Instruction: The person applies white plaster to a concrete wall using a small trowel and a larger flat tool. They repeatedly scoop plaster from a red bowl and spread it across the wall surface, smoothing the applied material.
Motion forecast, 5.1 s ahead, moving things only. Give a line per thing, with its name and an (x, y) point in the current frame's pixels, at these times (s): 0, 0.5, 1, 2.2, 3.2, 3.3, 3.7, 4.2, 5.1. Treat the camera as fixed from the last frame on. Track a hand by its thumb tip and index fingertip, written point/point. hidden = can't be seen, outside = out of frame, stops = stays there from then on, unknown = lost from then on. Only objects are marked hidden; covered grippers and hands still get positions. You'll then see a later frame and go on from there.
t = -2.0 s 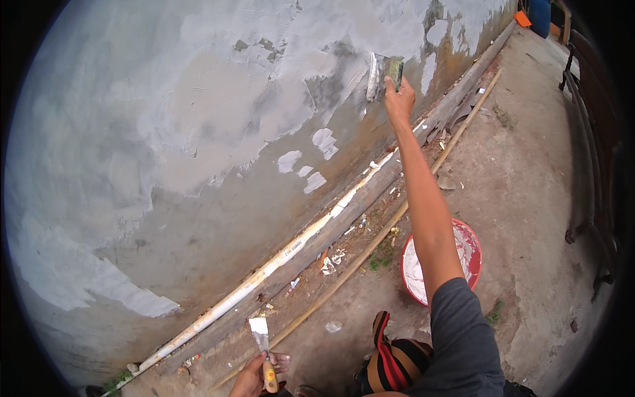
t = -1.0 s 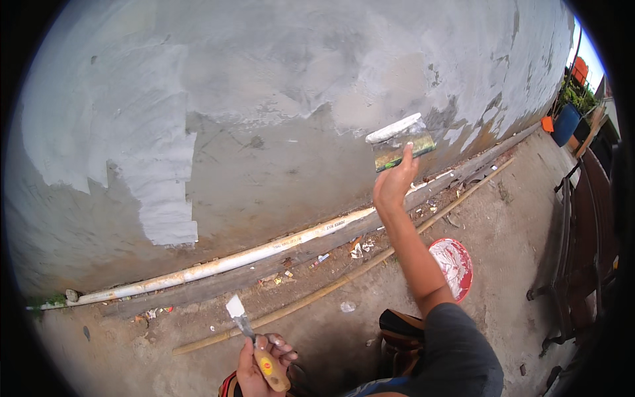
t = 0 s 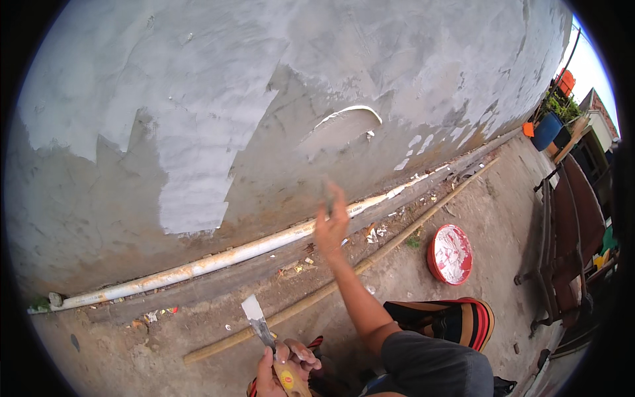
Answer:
wide flat plaster scraper with green grip: (327, 197) (388, 131) (287, 174) (401, 103) (388, 121) (365, 148) (399, 139) (314, 184) (370, 167)
small putty knife with yellow handle: (269, 340) (267, 346) (284, 341) (286, 348) (289, 352) (297, 348) (290, 352) (310, 340) (285, 343)
left hand: (269, 349)/(291, 358) (268, 355)/(288, 368) (283, 351)/(303, 365) (287, 359)/(305, 373) (290, 361)/(309, 374) (297, 359)/(314, 373) (290, 365)/(307, 379) (312, 352)/(326, 368) (289, 357)/(305, 372)
right hand: (323, 203)/(326, 181) (382, 138)/(382, 130) (303, 188)/(287, 167) (406, 127)/(406, 103) (392, 148)/(393, 125) (376, 167)/(374, 146) (387, 151)/(401, 138) (312, 207)/(325, 183) (353, 178)/(370, 166)

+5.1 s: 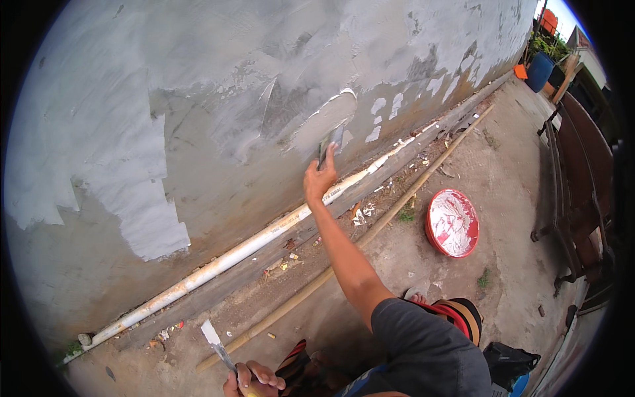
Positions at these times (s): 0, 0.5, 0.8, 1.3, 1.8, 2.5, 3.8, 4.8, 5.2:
wide flat plaster scraper with green grip: (329, 145) (343, 161) (365, 118) (308, 140) (380, 116) (392, 127) (390, 114) (379, 100) (406, 94)
small putty knife with yellow handle: (226, 358) (246, 355) (234, 368) (252, 355) (238, 368) (243, 362) (239, 361) (247, 353) (261, 348)
left hand: (230, 372)/(250, 386) (247, 369)/(267, 383) (239, 381)/(260, 395) (256, 368)/(274, 380) (245, 383)/(263, 395) (250, 376)/(267, 389) (248, 377)/(266, 388) (254, 368)/(274, 378) (266, 362)/(285, 373)
right hand: (313, 162)/(330, 144) (340, 180)/(347, 164) (359, 132)/(368, 118) (324, 162)/(311, 142) (375, 131)/(381, 120) (387, 142)/(392, 132) (384, 124)/(395, 114) (374, 115)/(382, 97) (401, 112)/(408, 101)

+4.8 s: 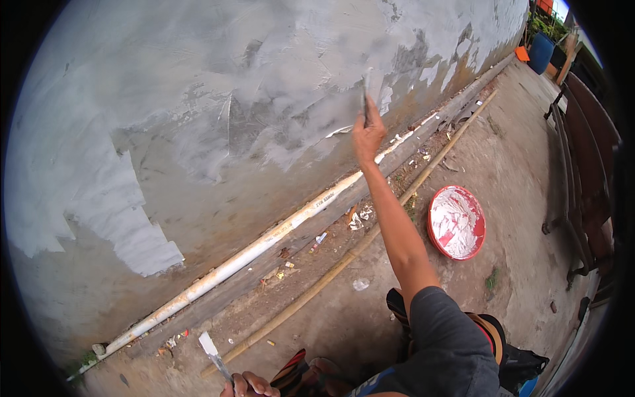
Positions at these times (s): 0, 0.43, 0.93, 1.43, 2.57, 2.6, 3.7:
wide flat plaster scraper with green grip: (366, 96) (396, 88) (305, 116) (381, 115) (353, 129) (346, 130) (303, 183)
small putty knife with yellow handle: (223, 368) (236, 365) (236, 363) (223, 368) (220, 379) (220, 379) (226, 361)
left hand: (229, 383)/(249, 392) (240, 379)/(259, 389) (242, 377)/(259, 388) (230, 384)/(249, 395) (229, 394)/outside (229, 394)/outside (229, 377)/(247, 392)
right hand: (362, 113)/(368, 93) (392, 108)/(399, 95) (322, 140)/(315, 120) (380, 127)/(389, 119) (351, 147)/(361, 133) (342, 151)/(351, 135) (303, 200)/(316, 181)

